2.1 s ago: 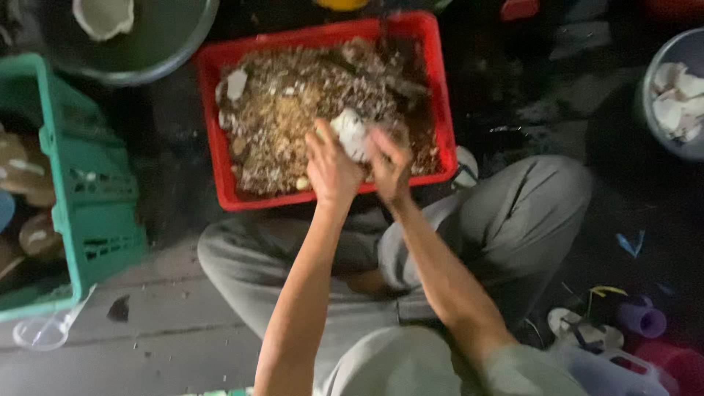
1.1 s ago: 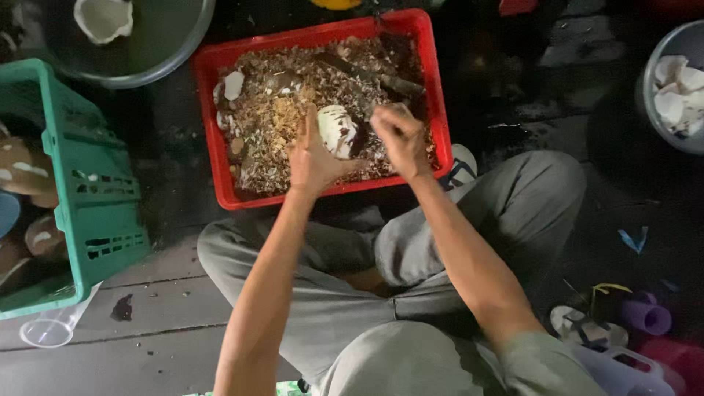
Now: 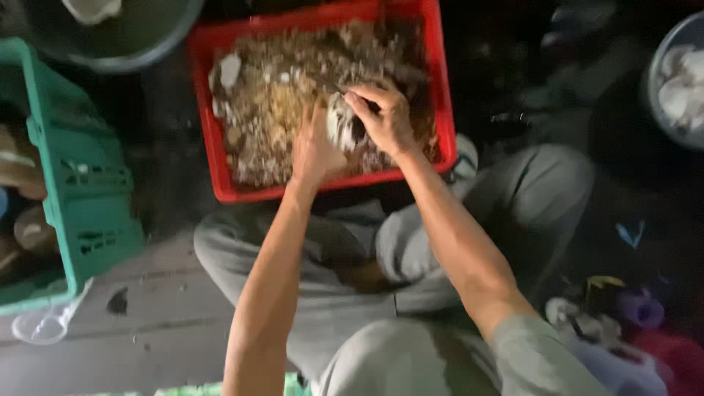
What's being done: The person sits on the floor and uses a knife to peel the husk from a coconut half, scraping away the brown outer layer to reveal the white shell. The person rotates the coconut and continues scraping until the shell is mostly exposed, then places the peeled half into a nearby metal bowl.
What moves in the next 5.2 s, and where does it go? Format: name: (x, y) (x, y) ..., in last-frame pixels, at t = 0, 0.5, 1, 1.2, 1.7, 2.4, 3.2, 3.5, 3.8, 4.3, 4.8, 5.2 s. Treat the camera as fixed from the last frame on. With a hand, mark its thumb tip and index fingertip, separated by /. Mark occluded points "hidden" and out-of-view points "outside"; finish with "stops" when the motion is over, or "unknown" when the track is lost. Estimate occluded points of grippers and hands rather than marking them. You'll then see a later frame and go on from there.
dark peeling knife: (339, 90) (323, 108) (324, 109) (322, 102) (334, 99) (324, 95) (348, 96) (388, 86) (340, 94) (338, 94) (361, 95) (360, 97)
left hand: (363, 150)/(322, 97) (355, 139)/(322, 106) (353, 134)/(315, 97) (367, 150)/(324, 94) (368, 148)/(313, 109) (365, 150)/(309, 104) (360, 147)/(320, 99) (364, 159)/(321, 90) (364, 150)/(318, 99) (364, 151)/(315, 101) (364, 148)/(312, 91) (363, 153)/(318, 98)
right hand: (349, 106)/(348, 98) (340, 113)/(339, 108) (343, 121)/(342, 123) (346, 120)/(342, 110) (347, 118)/(347, 124) (342, 107)/(340, 98) (362, 117)/(358, 109) (394, 102)/(386, 97) (346, 104)/(338, 95) (346, 112)/(346, 100) (361, 113)/(359, 101) (363, 128)/(363, 117)

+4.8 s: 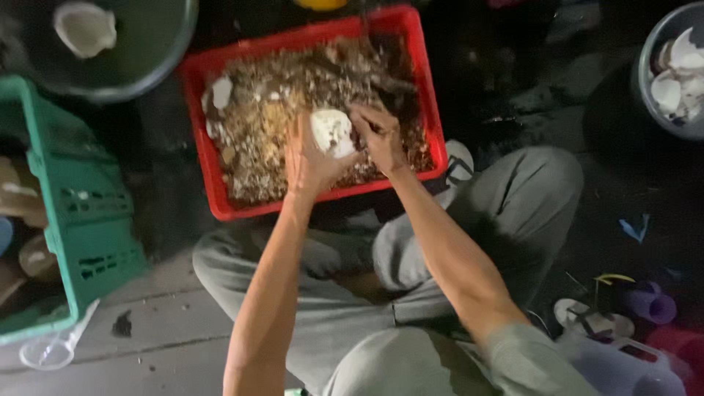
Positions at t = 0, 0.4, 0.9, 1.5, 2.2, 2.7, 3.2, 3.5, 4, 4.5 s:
partly peeled white coconut: (332, 132) (332, 131) (333, 131) (333, 133) (322, 137) (313, 136) (321, 145) stops
dark peeling knife: (348, 103) (347, 106) (347, 109) (347, 113) (371, 108) (363, 102) (317, 106) (321, 113) (334, 125) (314, 116)
left hand: (355, 155)/(299, 103) (354, 160)/(306, 109) (353, 156)/(300, 115) (343, 158)/(301, 115) (339, 179)/(290, 103) (337, 161)/(290, 112) (340, 177)/(309, 124) (337, 170)/(301, 109) (339, 168)/(298, 110) (338, 171)/(294, 112)
right hand: (349, 122)/(346, 109) (352, 136)/(351, 125) (352, 131)/(349, 123) (354, 130)/(351, 117) (381, 121)/(373, 114) (373, 120)/(367, 109) (323, 123)/(317, 118) (330, 126)/(325, 127) (341, 133)/(337, 120) (325, 120)/(317, 117)

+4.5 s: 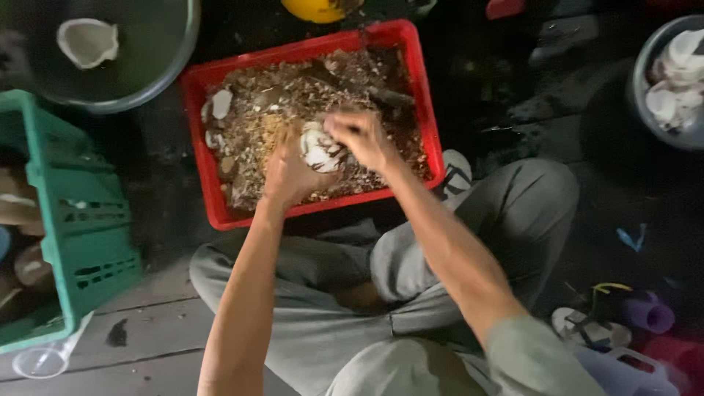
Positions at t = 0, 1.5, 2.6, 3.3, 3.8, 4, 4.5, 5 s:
dark peeling knife: (319, 117) (342, 117) (344, 117) (290, 132) (299, 133) (305, 118) (357, 116) (337, 119)
left hand: (340, 172)/(298, 112) (342, 159)/(293, 113) (342, 168)/(295, 114) (343, 152)/(320, 128) (347, 150)/(320, 121) (350, 157)/(313, 118) (352, 164)/(293, 125) (351, 164)/(303, 121)
right hand: (329, 121)/(321, 118) (346, 124)/(341, 118) (354, 123)/(352, 113) (316, 136)/(318, 136) (324, 134)/(325, 127) (322, 130)/(323, 131) (365, 122)/(362, 116) (349, 127)/(344, 141)

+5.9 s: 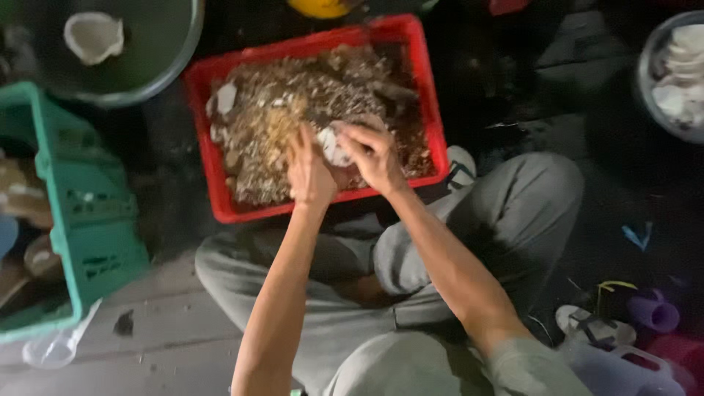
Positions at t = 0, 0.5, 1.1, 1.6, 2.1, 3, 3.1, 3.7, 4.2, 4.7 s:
partly peeled white coconut: (334, 145) (340, 145) (335, 149) (339, 144) (335, 147) (323, 135) (327, 136) (325, 138) (328, 137) (331, 142)
dark peeling knife: (326, 121) (343, 115) (306, 139) (346, 120) (351, 121) (301, 119) (304, 111) (309, 131) (331, 112) (318, 116)
left hand: (348, 165)/(302, 119) (359, 163)/(306, 121) (357, 162)/(312, 116) (361, 162)/(307, 117) (359, 156)/(304, 115) (349, 151)/(313, 117) (353, 153)/(295, 112) (359, 155)/(316, 116) (350, 157)/(311, 120) (352, 159)/(316, 119)
right hand: (343, 133)/(338, 121) (353, 127)/(348, 116) (330, 140)/(328, 128) (354, 129)/(352, 116) (364, 131)/(360, 117) (322, 126)/(320, 120) (320, 124)/(317, 119) (334, 138)/(335, 139) (340, 122)/(336, 117) (327, 135)/(322, 129)

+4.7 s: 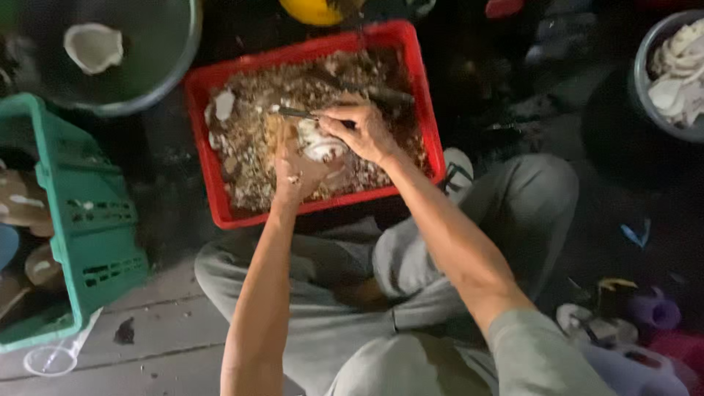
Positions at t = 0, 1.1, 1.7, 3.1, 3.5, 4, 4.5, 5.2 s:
dark peeling knife: (306, 114) (343, 124) (300, 120) (336, 120) (366, 114) (334, 108) (336, 120) (360, 98)
left hand: (343, 156)/(305, 117) (330, 151)/(292, 118) (341, 152)/(306, 108) (344, 156)/(302, 117) (346, 172)/(300, 106) (310, 136)/(297, 110) (325, 151)/(293, 118) (349, 159)/(313, 106)
right hand: (316, 133)/(311, 127) (353, 121)/(346, 114) (323, 126)/(322, 125) (343, 130)/(339, 119) (377, 122)/(366, 124) (332, 119)/(327, 109) (342, 132)/(340, 120) (365, 115)/(364, 106)

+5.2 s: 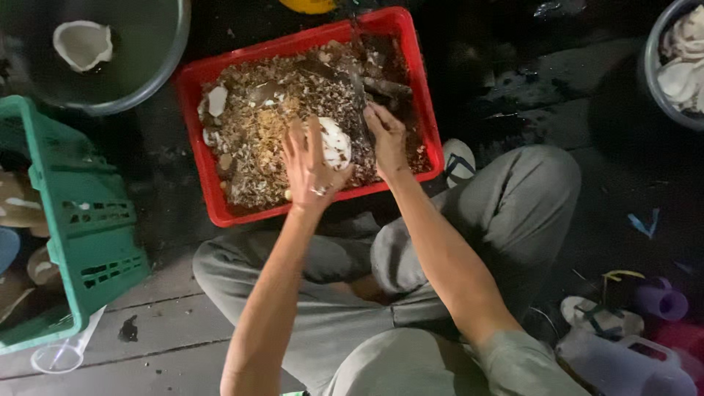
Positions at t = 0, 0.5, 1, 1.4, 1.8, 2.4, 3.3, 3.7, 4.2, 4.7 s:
dark peeling knife: (361, 97) (295, 128) (315, 121) (335, 118) (314, 135) (321, 110) (365, 115) (314, 130) (331, 124) (329, 119)
left hand: (350, 159)/(312, 107) (343, 173)/(320, 123) (346, 174)/(331, 124) (351, 168)/(305, 111) (349, 169)/(329, 132) (349, 155)/(291, 114) (355, 172)/(291, 118) (329, 152)/(305, 114) (341, 159)/(299, 116) (339, 152)/(309, 118)
right hand: (366, 114)/(365, 105) (323, 132)/(321, 133) (337, 128)/(339, 128) (343, 128)/(340, 119) (336, 141)/(331, 128) (335, 130)/(333, 121) (368, 125)/(361, 120) (333, 140)/(330, 126) (346, 138)/(344, 125) (344, 133)/(342, 122)

